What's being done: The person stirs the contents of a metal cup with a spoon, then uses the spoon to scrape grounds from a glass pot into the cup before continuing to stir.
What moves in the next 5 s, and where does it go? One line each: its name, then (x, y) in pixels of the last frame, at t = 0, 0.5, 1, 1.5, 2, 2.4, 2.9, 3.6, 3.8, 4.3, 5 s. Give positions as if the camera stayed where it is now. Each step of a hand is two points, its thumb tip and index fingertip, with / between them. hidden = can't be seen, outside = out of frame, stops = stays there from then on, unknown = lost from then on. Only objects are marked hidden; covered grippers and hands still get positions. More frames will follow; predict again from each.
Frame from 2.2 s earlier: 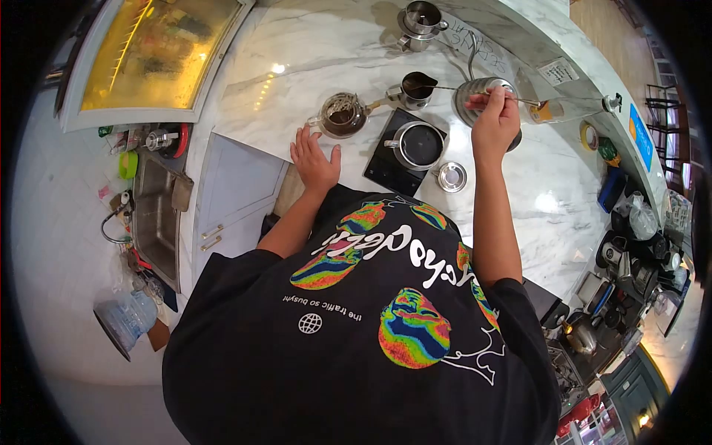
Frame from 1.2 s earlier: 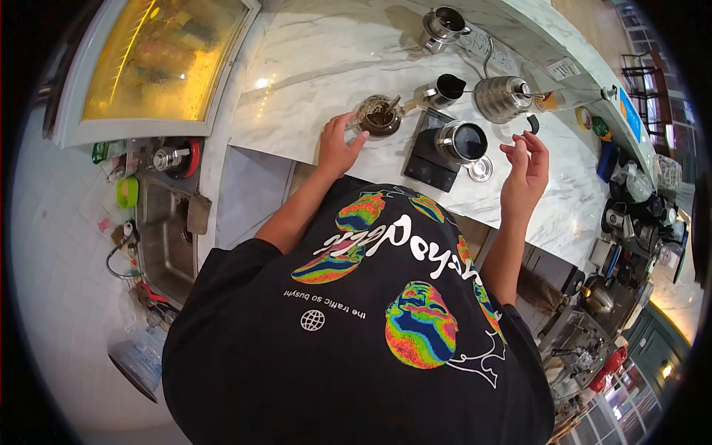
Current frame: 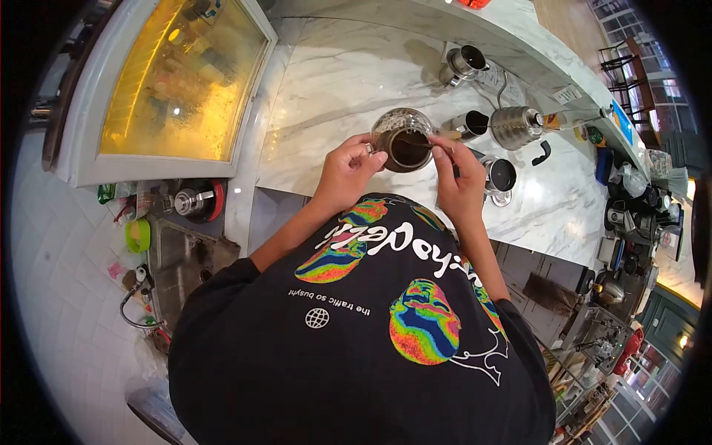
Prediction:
round glass pot with coffee grounds: (404, 139) (427, 138) (438, 132) (448, 142) (455, 183) (474, 208) (512, 211) (548, 209) (551, 208) (549, 197) (543, 191)
metal spoon: (428, 145) (464, 180) (476, 191) (483, 209) (482, 252) (495, 271) (529, 259) (560, 250) (564, 245) (567, 226) (564, 218)
left hand: (381, 155)/(366, 171) (395, 168)/(372, 187) (407, 167)/(373, 184) (416, 179)/(382, 195) (420, 221)/(386, 227) (442, 244)/(412, 249) (492, 249)/(466, 260) (540, 245)/(519, 256) (544, 244)/(525, 253) (546, 232)/(530, 241) (542, 226)/(526, 232)
right hand: (434, 149)/(431, 139) (486, 206)/(485, 180) (493, 216)/(500, 199) (515, 255)/(507, 215) (505, 308)/(501, 269) (522, 321)/(518, 287) (569, 306)/(561, 278) (591, 277)/(591, 262) (602, 275)/(594, 256) (603, 243)/(596, 232) (603, 236)/(592, 221)

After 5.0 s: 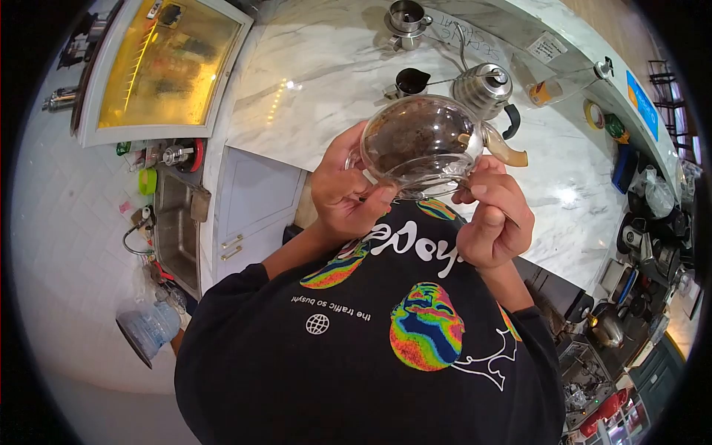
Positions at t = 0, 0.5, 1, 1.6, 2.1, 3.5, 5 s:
round glass pot with coffee grounds: (422, 145) (427, 144) (411, 130) (385, 110) (362, 105) (401, 136) (376, 103)
metal spoon: (464, 188) (471, 187) (471, 165) (491, 143) (440, 136) (437, 177) (470, 139)
left hand: (391, 187)/(373, 194) (394, 185)/(378, 194) (383, 171)/(370, 187) (364, 141)/(365, 158) (340, 131)/(351, 121) (379, 174)/(361, 185) (363, 139)/(355, 157)
right hand: (493, 218)/(475, 187) (502, 216)/(484, 187) (508, 172)/(492, 152) (537, 154)/(521, 138) (446, 146)/(445, 139) (459, 197)/(451, 178) (513, 150)/(506, 130)

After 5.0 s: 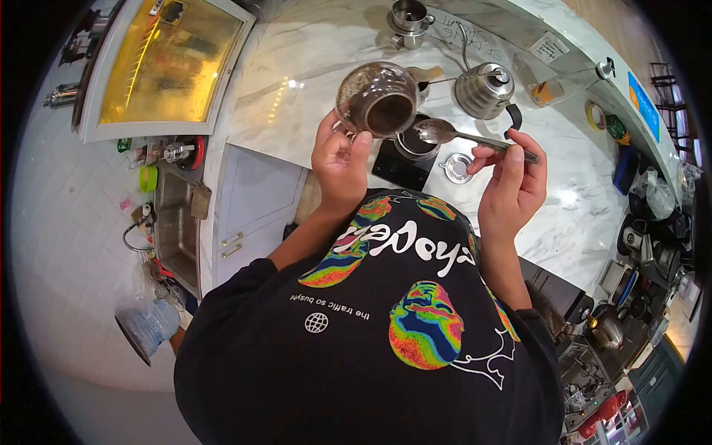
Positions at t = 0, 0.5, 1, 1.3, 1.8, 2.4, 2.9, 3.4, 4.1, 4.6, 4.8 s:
round glass pot with coffee grounds: (378, 100) (370, 101) (391, 118) (394, 132) (402, 130) (409, 122) (386, 108) (376, 106) (400, 132) stops
metal spoon: (472, 137) (451, 148) (442, 164) (436, 175) (433, 173) (447, 140) (469, 131) (452, 132) (436, 166) stops
left hand: (365, 136)/(356, 154) (358, 134)/(350, 154) (369, 154)/(357, 168) (369, 167)/(354, 178) (372, 167)/(358, 177) (387, 155)/(372, 171) (372, 139)/(362, 157) (364, 136)/(356, 155) (377, 167)/(362, 179) stops
right hand: (515, 148)/(508, 129) (464, 158)/(461, 148) (471, 186)/(462, 170) (460, 190)/(449, 177) (440, 186)/(442, 177) (480, 139)/(462, 132) (508, 138)/(493, 128) (473, 149)/(467, 141) (448, 176)/(444, 170) stops

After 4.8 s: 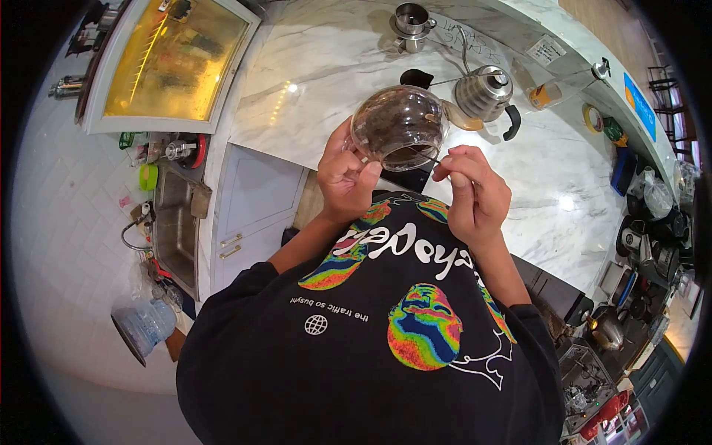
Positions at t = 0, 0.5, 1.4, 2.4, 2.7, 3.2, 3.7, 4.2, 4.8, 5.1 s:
round glass pot with coffee grounds: (400, 127) (405, 123) (373, 103) (387, 124) (386, 125) (391, 125) (391, 115) (369, 105) (377, 119) (366, 127)
metal spoon: (437, 161) (450, 146) (449, 138) (427, 166) (427, 169) (432, 164) (447, 141) (446, 133) (417, 165) (396, 167)
left hand: (377, 162)/(364, 174) (383, 157)/(369, 170) (360, 136)/(354, 153) (366, 159)/(353, 173) (365, 163)/(354, 177) (372, 162)/(360, 177) (375, 149)/(366, 166) (358, 136)/(353, 154) (358, 152)/(349, 167) (342, 162)/(333, 174)
right hand: (446, 169)/(445, 164) (473, 147)/(459, 139) (468, 153)/(460, 143) (437, 178)/(437, 171) (439, 179)/(437, 172) (448, 171)/(442, 159) (488, 147)/(471, 137) (461, 148)/(458, 138) (434, 181)/(433, 174) (409, 182)/(406, 172)

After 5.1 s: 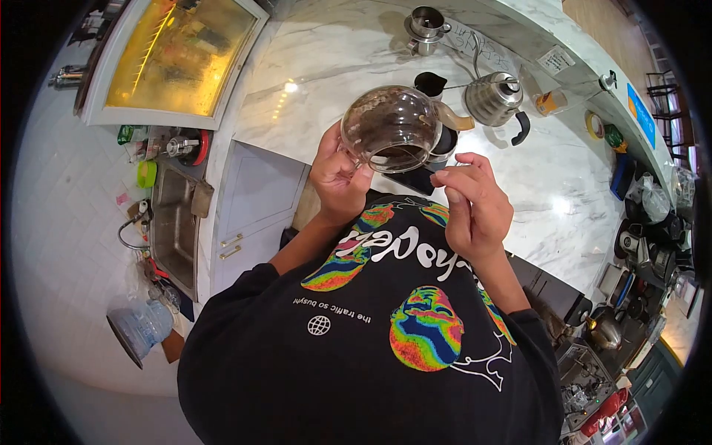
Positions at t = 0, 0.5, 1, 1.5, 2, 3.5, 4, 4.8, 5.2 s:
round glass pot with coffee grounds: (392, 128) (355, 112) (339, 97) (349, 93) (357, 90) (393, 91) (386, 93) (382, 97) (377, 99)
metal spoon: (428, 169) (376, 151) (345, 135) (359, 125) (376, 120) (418, 107) (439, 127) (482, 135) (393, 129)
left hand: (367, 162)/(356, 174) (331, 148)/(324, 158) (313, 130)/(306, 142) (324, 124)/(312, 133) (330, 120)/(319, 130) (364, 112)/(347, 124) (363, 113)/(346, 125) (359, 115)/(341, 128) (345, 119)/(327, 130)
right hand: (439, 184)/(440, 175) (391, 170)/(386, 157) (358, 153)/(350, 140) (376, 140)/(370, 130) (393, 132)/(385, 120) (449, 115)/(434, 106) (475, 140)/(464, 130) (493, 164)/(495, 150) (408, 147)/(403, 137)

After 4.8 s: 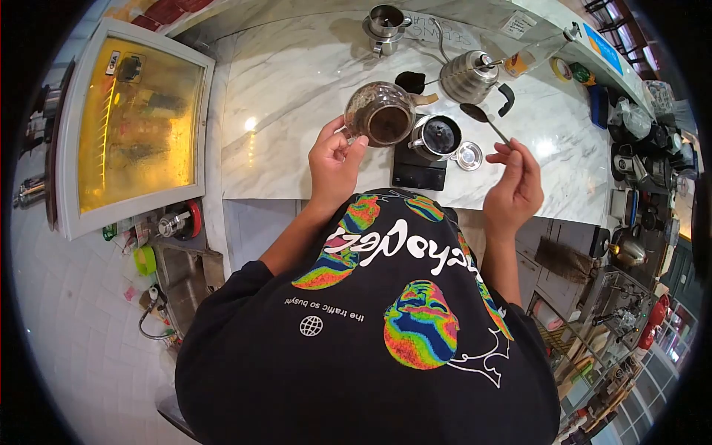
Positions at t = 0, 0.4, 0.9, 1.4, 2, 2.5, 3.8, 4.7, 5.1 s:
round glass pot with coffee grounds: (380, 115) (384, 120) (349, 116) (362, 105) (373, 108) (364, 109) (359, 110) (346, 118) (349, 118)
metal spoon: (494, 128) (427, 153) (378, 149) (399, 136) (408, 119) (438, 127) (399, 155) (381, 164) (381, 161)
left hand: (364, 140)/(350, 158) (358, 150)/(341, 166) (326, 152)/(313, 167) (340, 141)/(329, 156) (353, 139)/(337, 155) (348, 136)/(335, 154) (346, 148)/(324, 163) (340, 163)/(314, 172) (341, 163)/(315, 171)
right hand: (512, 154)/(509, 139) (447, 167)/(442, 160) (395, 160)/(389, 149) (410, 146)/(405, 136) (445, 117)/(427, 112) (478, 132)/(461, 125) (415, 158)/(414, 153) (393, 178)/(391, 169) (393, 174)/(392, 163)

